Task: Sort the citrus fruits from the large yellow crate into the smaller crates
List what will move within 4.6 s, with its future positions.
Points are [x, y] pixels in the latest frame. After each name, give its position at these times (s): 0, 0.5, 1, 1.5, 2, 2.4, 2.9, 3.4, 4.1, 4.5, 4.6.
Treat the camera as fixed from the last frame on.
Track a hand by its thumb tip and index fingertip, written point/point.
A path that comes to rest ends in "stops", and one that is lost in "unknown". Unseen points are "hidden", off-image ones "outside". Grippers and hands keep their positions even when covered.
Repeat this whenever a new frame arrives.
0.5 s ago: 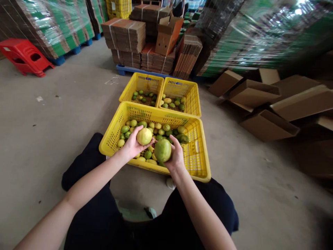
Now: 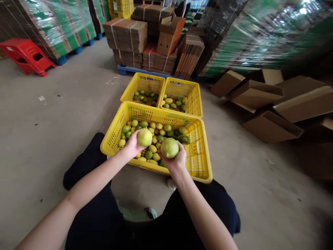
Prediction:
large yellow-green lemon: [170, 148] [166, 150] [163, 149] [163, 150] [163, 149] [163, 150] [162, 150] [165, 145] [163, 143] stops
left hand: [141, 130]/[146, 130] [142, 129]/[147, 131] [141, 127]/[147, 130] [138, 129]/[143, 129] [139, 128]/[143, 129] [139, 130]/[145, 129] [139, 127]/[145, 129] [140, 127]/[145, 128] [140, 128]/[151, 134] stops
right hand: [174, 140]/[170, 139] [172, 139]/[168, 141] [168, 136]/[164, 138] [166, 137]/[163, 138] [168, 137]/[166, 139] [166, 138]/[163, 139] [164, 140]/[163, 140] [169, 135]/[166, 135] [167, 137]/[160, 136] [167, 136]/[155, 138] [167, 136]/[155, 138]

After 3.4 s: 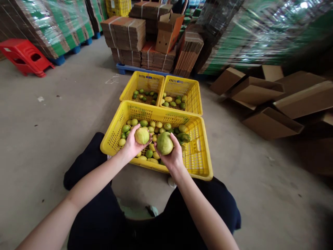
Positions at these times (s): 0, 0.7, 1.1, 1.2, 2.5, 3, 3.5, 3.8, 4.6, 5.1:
yellow lemon: [142, 135] [144, 134] [144, 134] [144, 134] [143, 128] [142, 129] [144, 128] [145, 130] [148, 136] [149, 138]
large yellow-green lemon: [165, 143] [163, 141] [163, 141] [162, 141] hidden hidden [155, 193] [163, 137] [165, 142] [165, 143]
left hand: [140, 125]/[145, 127] [140, 126]/[151, 132] [140, 127]/[152, 133] [140, 127]/[153, 134] [149, 132]/[142, 121] [150, 134]/[144, 123] [151, 131]/[144, 122] [153, 135]/[147, 122] [149, 126]/[151, 134] [150, 125]/[149, 140]
right hand: [169, 134]/[166, 134] [167, 135]/[160, 134] [167, 134]/[155, 137] [166, 134]/[155, 137] unknown

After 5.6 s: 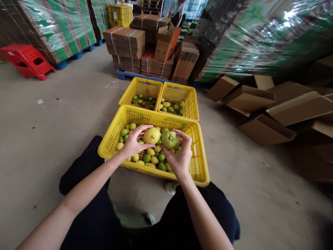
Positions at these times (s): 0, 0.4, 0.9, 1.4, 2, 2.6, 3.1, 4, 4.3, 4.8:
yellow lemon: [152, 135] [151, 134] [141, 132] [144, 133] [141, 137] [142, 137] [147, 137] [151, 138] [151, 138] [147, 141]
large yellow-green lemon: [169, 139] [169, 139] [168, 145] [167, 146] [162, 148] [163, 147] [165, 143] [167, 142] [168, 141] [165, 146]
left hand: [155, 146]/[153, 128] [153, 141]/[148, 127] [145, 129]/[144, 128] [140, 126]/[149, 128] [141, 126]/[146, 130] [141, 126]/[148, 130] [144, 130]/[152, 133] [156, 146]/[152, 131] [155, 147]/[151, 131] [148, 129]/[152, 143]
right hand: [162, 142]/[175, 134] [159, 143]/[174, 134] [173, 134]/[165, 136] [172, 135]/[167, 136] [162, 140]/[162, 139] [168, 136]/[163, 138] [168, 137]/[163, 136] [163, 145]/[168, 135] [160, 146]/[170, 134] [166, 136]/[161, 141]

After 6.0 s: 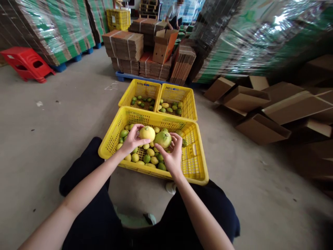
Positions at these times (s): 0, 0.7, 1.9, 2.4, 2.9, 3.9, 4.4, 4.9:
yellow lemon: [147, 134] [141, 131] [139, 147] [149, 102] hidden [148, 101] stops
large yellow-green lemon: [163, 140] [164, 146] [168, 145] [162, 147] [157, 157] [180, 105] stops
left hand: [150, 140]/[145, 128] [143, 129]/[147, 129] [147, 143]/[143, 145] [149, 120]/[150, 122] [136, 153]/[136, 157] [136, 155]/[134, 153] [134, 141]/[134, 139] [134, 142]/[134, 137]
right hand: [156, 145]/[168, 135] [164, 139]/[160, 138] [176, 141]/[172, 142] [171, 143]/[166, 145] [159, 154]/[154, 154] [164, 157]/[162, 154] unknown

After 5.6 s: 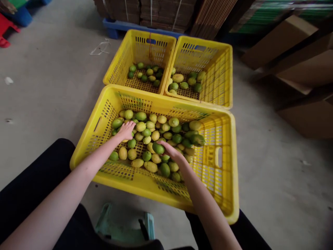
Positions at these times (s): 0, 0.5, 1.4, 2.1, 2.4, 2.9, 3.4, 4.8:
dark green lemon: [158, 148] [162, 161] hidden hidden hidden hidden hidden hidden
bright green lemon: hidden [133, 134] [129, 170] [128, 186] [127, 193] [118, 217] [122, 189] [122, 187]
left hand: [130, 136]/[136, 126] [130, 140]/[132, 130] [139, 189]/[128, 158] [141, 209]/[127, 171] [140, 216]/[125, 176] [130, 215]/[114, 218] [132, 223]/[133, 168] [136, 213]/[129, 168]
right hand: [156, 142]/[157, 144] [160, 141]/[158, 144] [154, 222]/[170, 229] outside/[205, 213] outside/[186, 205] [162, 221]/outside [141, 232]/[159, 189] [149, 203]/[154, 193]

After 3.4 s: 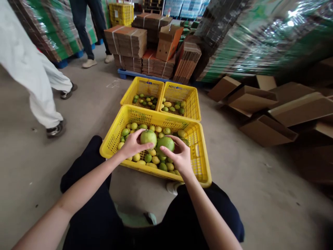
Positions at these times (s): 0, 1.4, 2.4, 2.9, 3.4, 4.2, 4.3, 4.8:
dark green lemon: [165, 146] [166, 140] [161, 144] [155, 167] [143, 207] [165, 145] [165, 143] [166, 146]
bright green lemon: [148, 139] [149, 137] [151, 146] [139, 133] [142, 133] [150, 138] [150, 137] [152, 141]
left hand: [155, 144]/[151, 134] [155, 146]/[152, 130] [158, 158]/[156, 139] [145, 137]/[139, 126] [148, 141]/[142, 127] [154, 147]/[151, 130] [153, 144]/[149, 132] [151, 143]/[148, 138]
right hand: [159, 146]/[164, 138] [160, 143]/[163, 132] [165, 138]/[156, 140] unknown

